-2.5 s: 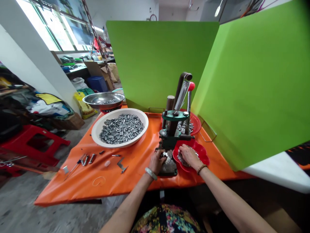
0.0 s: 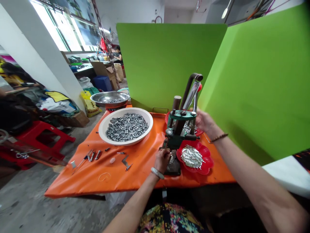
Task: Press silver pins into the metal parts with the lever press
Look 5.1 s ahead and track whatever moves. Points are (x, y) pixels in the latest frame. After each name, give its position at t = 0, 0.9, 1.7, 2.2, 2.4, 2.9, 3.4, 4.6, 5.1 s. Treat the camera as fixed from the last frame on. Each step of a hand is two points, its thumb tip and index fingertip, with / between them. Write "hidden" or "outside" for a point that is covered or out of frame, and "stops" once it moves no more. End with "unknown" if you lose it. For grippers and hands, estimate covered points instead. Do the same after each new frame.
press lever with red knob: (196, 104) (200, 155) (190, 157) (190, 157) (190, 156) (189, 160) hidden (195, 104) (195, 104)
left hand: (170, 153)/(170, 154) (171, 158)/(169, 150) (171, 159)/(170, 152) (170, 158)/(169, 152) (170, 159)/(169, 152) (170, 160)/(170, 151) (167, 161)/(169, 152) (130, 136)/(129, 137) (129, 137)/(131, 136)
right hand: (194, 108)/(190, 111) (189, 208)/(188, 208) (169, 180)/(169, 178) (170, 180)/(169, 178) (171, 178)/(168, 176) (170, 186)/(169, 188) unknown

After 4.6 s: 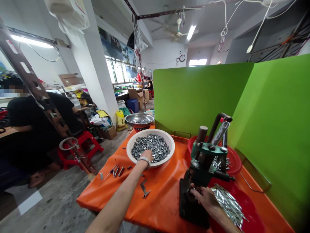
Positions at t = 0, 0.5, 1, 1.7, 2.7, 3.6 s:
small metal part: hidden hidden (174, 171) (195, 197) (192, 188) (193, 189)
left hand: (152, 158)/(152, 159) (151, 158)/(153, 157) (174, 169)/(171, 167) (195, 198)/(194, 202) (190, 193)/(192, 186) (193, 195)/(193, 188)
right hand: (192, 189)/(192, 192) (206, 178)/(208, 181) (213, 189)/(212, 191) (199, 201)/(197, 198) (196, 191)/(194, 191) (218, 192)/(215, 191)

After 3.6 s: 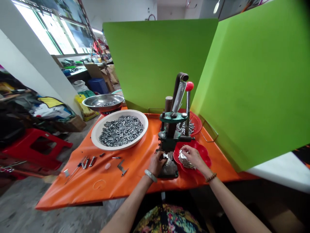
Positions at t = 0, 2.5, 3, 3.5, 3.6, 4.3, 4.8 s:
press lever with red knob: (188, 104) (189, 145) (186, 157) (186, 161) (185, 160) (187, 130) (189, 108)
left hand: (165, 160)/(165, 155) (165, 159)/(166, 158) (167, 162)/(165, 154) (168, 160)/(166, 154) (168, 160)/(166, 154) (131, 136)/(132, 136) (122, 136)/(123, 135)
right hand: (184, 152)/(182, 152) (224, 106)/(207, 150) unknown

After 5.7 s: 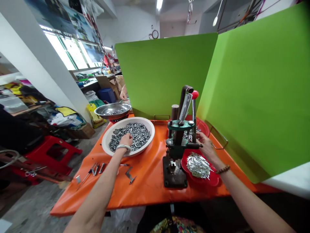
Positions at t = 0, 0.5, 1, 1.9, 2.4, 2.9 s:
small metal part: hidden (160, 167) (170, 174) (172, 163) stops
left hand: (132, 139)/(133, 139) (159, 167)/(158, 165) (170, 176)/(165, 170) (173, 168)/(173, 162) stops
right hand: (193, 140)/(192, 138) (173, 169)/(173, 169) (170, 173)/(168, 169) (176, 164)/(172, 165) (196, 157)/(192, 157) (196, 158)/(193, 159)

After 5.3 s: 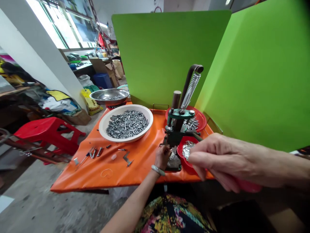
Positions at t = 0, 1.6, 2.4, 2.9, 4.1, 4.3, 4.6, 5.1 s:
press lever with red knob: (200, 139) (203, 104) (195, 100) stops
small metal part: hidden hidden hidden hidden (169, 156) (170, 153) (169, 150) (169, 149)
left hand: (170, 151)/(170, 149) (135, 127)/(136, 127) (140, 126)/(141, 126) (141, 126)/(142, 125) (169, 157)/(169, 158) (170, 157)/(167, 155) (170, 155)/(168, 147) (171, 155)/(170, 148)
right hand: (197, 160)/(203, 187) (223, 84)/(213, 74) (169, 151)/(170, 151) unknown

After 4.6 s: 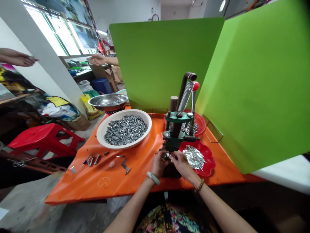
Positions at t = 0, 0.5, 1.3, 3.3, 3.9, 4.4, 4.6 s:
press lever with red knob: (194, 104) (194, 104) (194, 104) (193, 104) (195, 148) (194, 164) (190, 163)
right hand: (171, 155)/(170, 156) (171, 156)/(170, 157) (189, 151)/(188, 153) (198, 77)/(190, 84) (188, 177)/(202, 205) (181, 220)/(185, 227) (174, 198)/(170, 197)

